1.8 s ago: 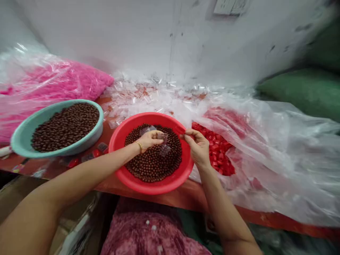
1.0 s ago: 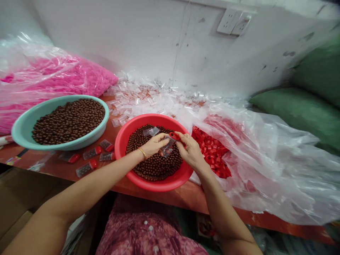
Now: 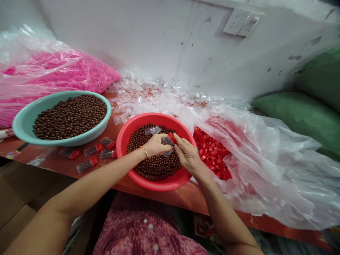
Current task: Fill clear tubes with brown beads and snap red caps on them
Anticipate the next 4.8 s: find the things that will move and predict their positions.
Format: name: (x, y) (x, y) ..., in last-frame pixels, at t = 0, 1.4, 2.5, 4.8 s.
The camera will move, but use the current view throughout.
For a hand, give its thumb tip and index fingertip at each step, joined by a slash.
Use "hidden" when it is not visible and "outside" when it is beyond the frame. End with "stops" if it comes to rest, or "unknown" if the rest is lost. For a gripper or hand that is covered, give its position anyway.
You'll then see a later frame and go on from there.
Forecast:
clear plastic tube: (166, 140) (165, 150) (162, 148) hidden
red cap: (172, 138) (167, 148) (166, 148) (100, 146)
left hand: (175, 148)/(170, 144) (168, 158)/(166, 157) (165, 154)/(163, 155) unknown
right hand: (176, 146)/(171, 133) (172, 154)/(163, 144) (170, 155)/(163, 142) (183, 142)/(182, 141)

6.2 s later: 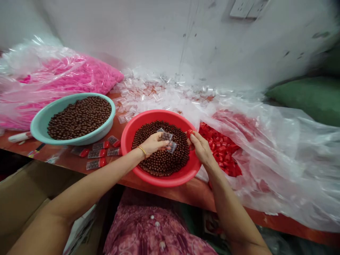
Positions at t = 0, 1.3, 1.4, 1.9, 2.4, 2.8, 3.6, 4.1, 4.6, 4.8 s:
clear plastic tube: (167, 136) (164, 138) (165, 140) (165, 140) (165, 139) (162, 137) (169, 151) (107, 139) hidden hidden
red cap: (190, 134) (170, 134) (169, 135) (173, 139) (171, 134) (166, 133) (174, 151) (110, 135) hidden hidden
left hand: (173, 143)/(170, 139) (167, 145)/(168, 141) (167, 146)/(168, 142) (167, 147)/(167, 145) (168, 145)/(167, 143) (166, 144)/(165, 142) (171, 156)/(170, 150) (119, 140)/(112, 140) (101, 153)/(99, 148) (114, 145)/(112, 138)
right hand: (189, 135)/(187, 140) (171, 134)/(165, 133) (169, 136)/(163, 133) (173, 143)/(166, 134) (173, 137)/(170, 131) (170, 142)/(163, 130) (170, 122)/(160, 120) (208, 144)/(209, 144) unknown

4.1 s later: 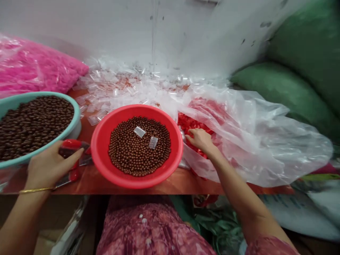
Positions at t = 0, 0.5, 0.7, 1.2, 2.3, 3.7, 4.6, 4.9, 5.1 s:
clear plastic tube: (154, 142) (154, 142) (154, 142) (154, 140) (155, 131) (140, 131) (140, 134) (138, 138) (146, 140)
red cap: hidden hidden hidden hidden (187, 126) (152, 133) (144, 128) (143, 136) (150, 137)
left hand: (86, 148)/(78, 149) (68, 166)/(65, 161) (81, 155)/(79, 147) (155, 144)/(148, 143) (158, 139)/(157, 133) (150, 136)/(145, 130) (147, 140)/(144, 137) (143, 144)/(140, 144) (150, 147)/(146, 148)

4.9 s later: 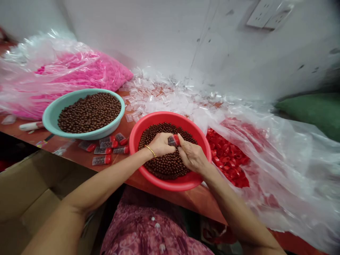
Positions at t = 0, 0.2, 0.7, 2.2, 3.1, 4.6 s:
clear plastic tube: (172, 141) (179, 145) (180, 156) hidden hidden hidden
red cap: (177, 140) (183, 143) (184, 155) hidden hidden hidden
clear plastic tube: (166, 137) (166, 137) (166, 137) (169, 140) (180, 133) (175, 137)
red cap: hidden hidden hidden (229, 133) (208, 131) (197, 132)
left hand: (174, 147)/(171, 147) (180, 152)/(176, 152) (181, 161)/(179, 154) (168, 138)/(168, 139) (183, 139)/(181, 133) (182, 139)/(179, 137)
right hand: (181, 147)/(175, 134) (189, 134)/(179, 137) (182, 132)/(172, 124) (224, 134)/(223, 134) (208, 132)/(204, 133) (197, 133)/(193, 137)

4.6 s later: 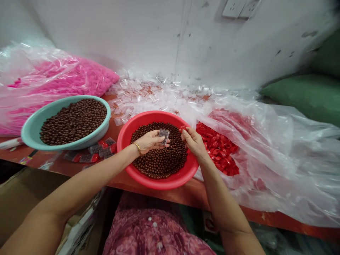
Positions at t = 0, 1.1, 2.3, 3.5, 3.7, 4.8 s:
clear plastic tube: (164, 137) (163, 142) (162, 140) (160, 146) (162, 145) (109, 142)
red cap: (183, 129) (175, 136) (165, 134) (165, 143) (166, 143) (115, 135)
left hand: (169, 138)/(166, 136) (165, 150)/(166, 143) (166, 147)/(166, 142) (164, 152)/(163, 150) (166, 152)/(166, 151) (120, 139)/(115, 138)
right hand: (182, 130)/(181, 134) (170, 141)/(169, 136) (170, 142)/(163, 130) (170, 151)/(162, 137) (171, 146)/(162, 141) (187, 139)/(174, 143)

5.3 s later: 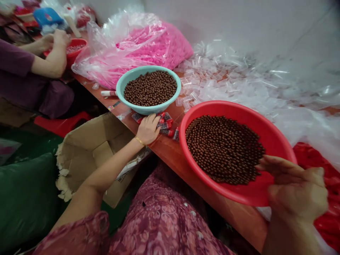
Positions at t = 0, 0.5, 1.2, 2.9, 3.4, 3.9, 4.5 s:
open cardboard box: (98, 157) (100, 156) (99, 166) (99, 162) stops
left hand: (159, 126)/(158, 119) (145, 161)/(145, 154) (151, 151)/(149, 152) unknown
right hand: (319, 162)/(269, 161) (316, 158)/(268, 162) (295, 156)/(258, 158) (298, 159)/(256, 157) (288, 157)/(253, 158) (279, 154)/(250, 158) (216, 76)/(213, 86)

